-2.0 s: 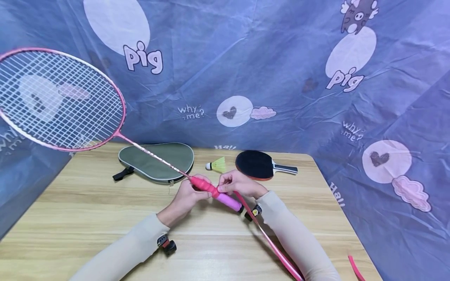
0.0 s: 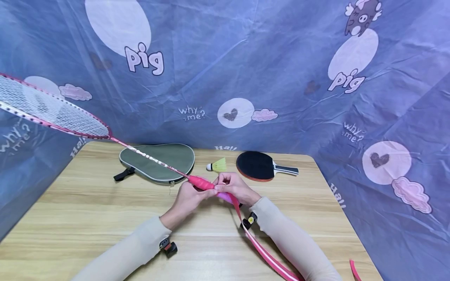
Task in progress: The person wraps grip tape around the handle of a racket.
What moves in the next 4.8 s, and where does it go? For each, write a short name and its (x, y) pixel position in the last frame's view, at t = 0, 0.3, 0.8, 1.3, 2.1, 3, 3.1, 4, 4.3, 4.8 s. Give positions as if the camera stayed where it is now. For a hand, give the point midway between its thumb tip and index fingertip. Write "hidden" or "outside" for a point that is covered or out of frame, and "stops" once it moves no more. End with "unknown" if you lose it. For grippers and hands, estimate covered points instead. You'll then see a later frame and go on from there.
pink and white badminton racket: (111, 138) (109, 143) (112, 140) (106, 145) (101, 150) (101, 145) (100, 146) (108, 141) (113, 141) (112, 154)
right hand: (220, 191) (223, 191) (223, 194) (222, 195) (222, 192) (221, 190) (220, 190) (224, 194) (224, 196) (229, 194)

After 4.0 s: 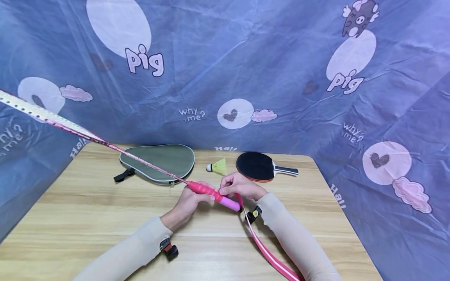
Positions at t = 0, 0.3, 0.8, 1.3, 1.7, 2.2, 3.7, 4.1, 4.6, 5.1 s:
pink and white badminton racket: (108, 144) (113, 143) (113, 157) (131, 154) (138, 156) (141, 155) (137, 159) (137, 160) (135, 171) (138, 161)
pink-red grip tape strip: (245, 215) (247, 215) (245, 215) (252, 214) (260, 212) (264, 211) (268, 211) (271, 210) stops
left hand: (218, 195) (218, 196) (223, 197) (238, 195) (247, 197) (248, 200) (253, 194) (255, 198) stops
right hand: (224, 195) (224, 197) (230, 196) (244, 194) (249, 194) (251, 197) (255, 193) (258, 197) stops

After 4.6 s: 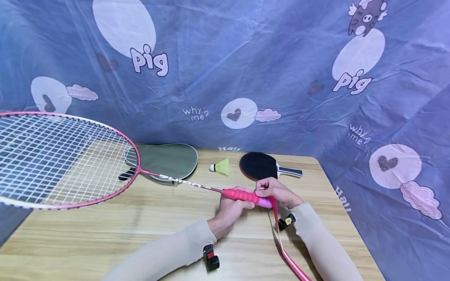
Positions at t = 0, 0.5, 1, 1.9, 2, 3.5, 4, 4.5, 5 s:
pink and white badminton racket: (139, 170) (142, 160) (144, 157) (141, 162) (140, 165) (129, 155) (136, 160) (139, 157) (136, 166)

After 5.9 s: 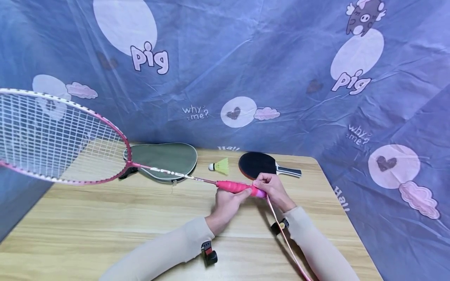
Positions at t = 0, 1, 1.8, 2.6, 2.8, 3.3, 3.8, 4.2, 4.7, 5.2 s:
pink and white badminton racket: (130, 164) (134, 169) (127, 159) (134, 164) (135, 158) (140, 154) (137, 155) (135, 157) (128, 164) (130, 164)
pink-red grip tape strip: (269, 201) (277, 202) (273, 204) (272, 200) (274, 200) (278, 199) (275, 199) (273, 199) (271, 198) (271, 196)
right hand: (260, 186) (262, 191) (260, 185) (260, 189) (261, 191) (265, 194) (262, 193) (262, 186) stops

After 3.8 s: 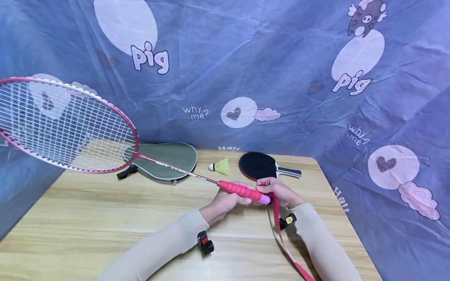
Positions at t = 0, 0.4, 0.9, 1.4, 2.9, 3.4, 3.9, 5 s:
pink and white badminton racket: (136, 155) (135, 156) (128, 163) (130, 164) (125, 172) (127, 172) (126, 166) (126, 163)
pink-red grip tape strip: (275, 199) (273, 199) (271, 199) (271, 196) stops
left hand: (257, 196) (254, 190) (252, 186) (254, 190) (251, 187) (253, 189) (253, 182) (251, 189)
right hand: (262, 193) (262, 187) (260, 189) (261, 186) (260, 182) (262, 184) (263, 182) (260, 186)

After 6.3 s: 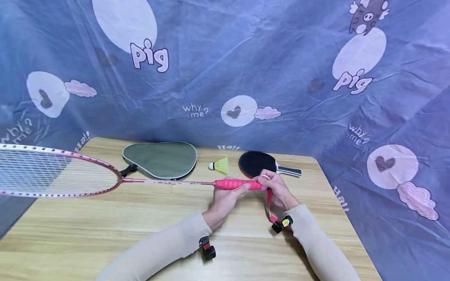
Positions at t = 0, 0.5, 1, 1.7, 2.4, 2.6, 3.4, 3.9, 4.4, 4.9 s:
pink and white badminton racket: (122, 180) (122, 183) (123, 185) (121, 192) (122, 187) (121, 184) (119, 190) (123, 185) (123, 150) (120, 163)
left hand: (251, 184) (255, 190) (255, 191) (255, 192) (256, 192) (256, 191) (256, 192) (256, 194) (248, 179) (252, 183)

